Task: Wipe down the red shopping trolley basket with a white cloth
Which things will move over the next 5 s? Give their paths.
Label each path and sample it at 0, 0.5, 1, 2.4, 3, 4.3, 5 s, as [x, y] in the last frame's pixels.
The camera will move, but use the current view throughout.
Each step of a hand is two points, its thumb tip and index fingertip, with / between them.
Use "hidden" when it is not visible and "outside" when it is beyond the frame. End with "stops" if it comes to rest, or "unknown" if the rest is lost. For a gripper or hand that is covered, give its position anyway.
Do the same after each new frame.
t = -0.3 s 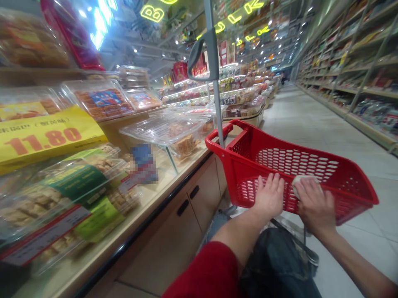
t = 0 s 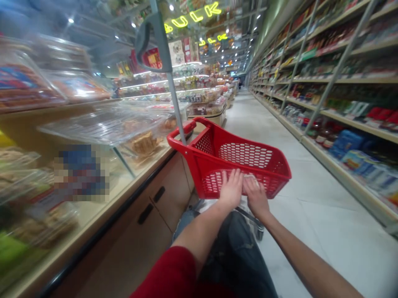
white cloth: [249, 179] [261, 183] [277, 188] [244, 179] [234, 176] [215, 156] [252, 167]
left hand: [240, 188]/[242, 174] [248, 191]/[252, 175] [256, 195]/[262, 179] [231, 186]/[234, 171] [222, 183]/[225, 169] [197, 163]/[200, 148] [200, 172]/[202, 155]
right hand: [249, 193]/[242, 182] [260, 195]/[252, 183] [276, 201]/[269, 188] [244, 185]/[238, 175] [233, 187]/[226, 178] [218, 166]/[210, 155] [254, 174]/[251, 163]

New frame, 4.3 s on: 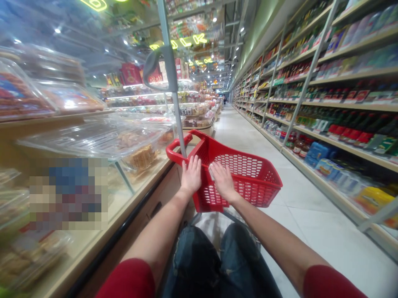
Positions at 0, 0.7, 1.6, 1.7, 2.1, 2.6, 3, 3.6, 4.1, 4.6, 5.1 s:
white cloth: [215, 168] [248, 178] [207, 173] [193, 172] [209, 172] [213, 173] [221, 138] [210, 167] [218, 187] [216, 196] [214, 185]
left hand: [198, 175]/[200, 161] [201, 184]/[203, 167] [183, 180]/[186, 166] [185, 182]/[187, 166] [193, 186]/[195, 168] [194, 174]/[197, 165] [199, 176]/[200, 166] [196, 175]/[197, 162] [196, 198]/[198, 177] [201, 210]/[206, 191] [199, 190]/[200, 171]
right hand: [218, 177]/[209, 167] [251, 184]/[247, 173] [212, 178]/[207, 166] [201, 177]/[194, 164] [214, 177]/[209, 165] [220, 179]/[215, 164] [228, 151]/[221, 130] [218, 179]/[206, 168] [226, 197]/[215, 184] [223, 205]/[211, 195] [224, 193]/[215, 178]

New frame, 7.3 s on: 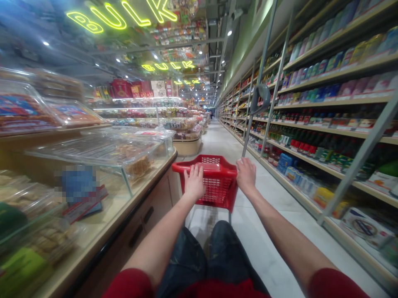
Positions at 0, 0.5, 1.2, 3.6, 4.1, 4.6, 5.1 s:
red shopping trolley: [211, 178] [210, 179] [208, 180] [204, 180] [203, 181] [204, 176] [206, 183]
white cloth: [227, 169] [229, 167] [217, 162] [221, 167] [216, 169] [218, 156] [213, 169]
right hand: [240, 168]/[235, 162] [231, 169]/[230, 162] [212, 170]/[211, 162] [223, 168]/[221, 161] [219, 173]/[215, 164] [214, 168]/[209, 156] [220, 181]/[219, 166]

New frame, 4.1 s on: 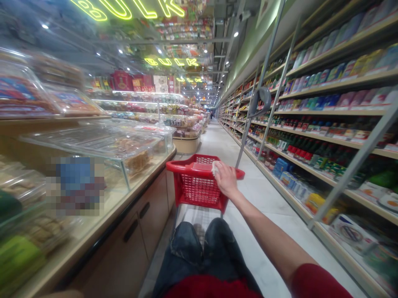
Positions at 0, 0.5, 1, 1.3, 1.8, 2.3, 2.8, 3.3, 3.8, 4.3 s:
white cloth: [215, 167] [219, 154] [212, 167] [200, 165] [200, 166] [198, 165] [194, 165] [184, 163] [187, 164] [197, 165]
right hand: [218, 172]/[215, 163] [214, 166]/[210, 154] [219, 179]/[219, 165] [223, 177]/[223, 165] [224, 179]/[224, 165] [222, 179]/[223, 165] [222, 179]/[223, 166] [217, 179]/[215, 169] stops

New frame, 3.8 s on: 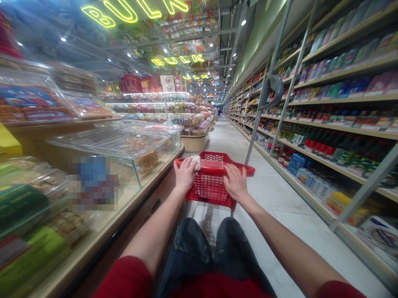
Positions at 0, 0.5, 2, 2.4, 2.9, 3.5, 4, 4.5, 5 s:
white cloth: [196, 162] [205, 163] [204, 165] [208, 166] [211, 165] [206, 169] [238, 168] [235, 165] [234, 166]
left hand: [197, 169]/[199, 163] [205, 170]/[208, 164] [202, 172]/[205, 166] [205, 173]/[208, 166] [208, 171]/[212, 165] [208, 176]/[205, 159] [203, 174]/[201, 163] stops
right hand: [226, 176]/[223, 166] [227, 177]/[224, 166] [224, 175]/[222, 166] [224, 176]/[221, 166] [224, 176]/[221, 166] [206, 170]/[204, 162] [241, 173]/[236, 168] [241, 172]/[234, 161] [231, 172]/[230, 165]

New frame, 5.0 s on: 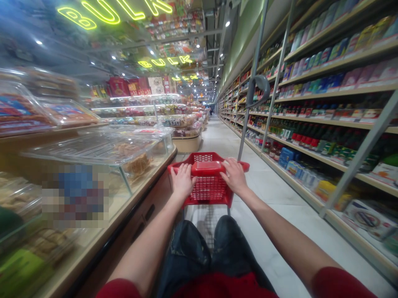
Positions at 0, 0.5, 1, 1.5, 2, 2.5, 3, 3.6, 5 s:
left hand: [194, 175]/[192, 165] [195, 175]/[193, 165] [201, 176]/[200, 164] [199, 173]/[200, 165] [197, 173]/[196, 164] [195, 172]/[193, 165] [190, 171]/[187, 166] [190, 172]/[186, 167] [219, 174]/[216, 167]
right hand: [222, 171]/[221, 164] [222, 172]/[219, 164] [227, 171]/[223, 163] [223, 172]/[221, 165] [224, 171]/[221, 164] [223, 170]/[222, 163] [229, 168]/[226, 161] [230, 164]/[227, 158] [232, 166]/[228, 159]

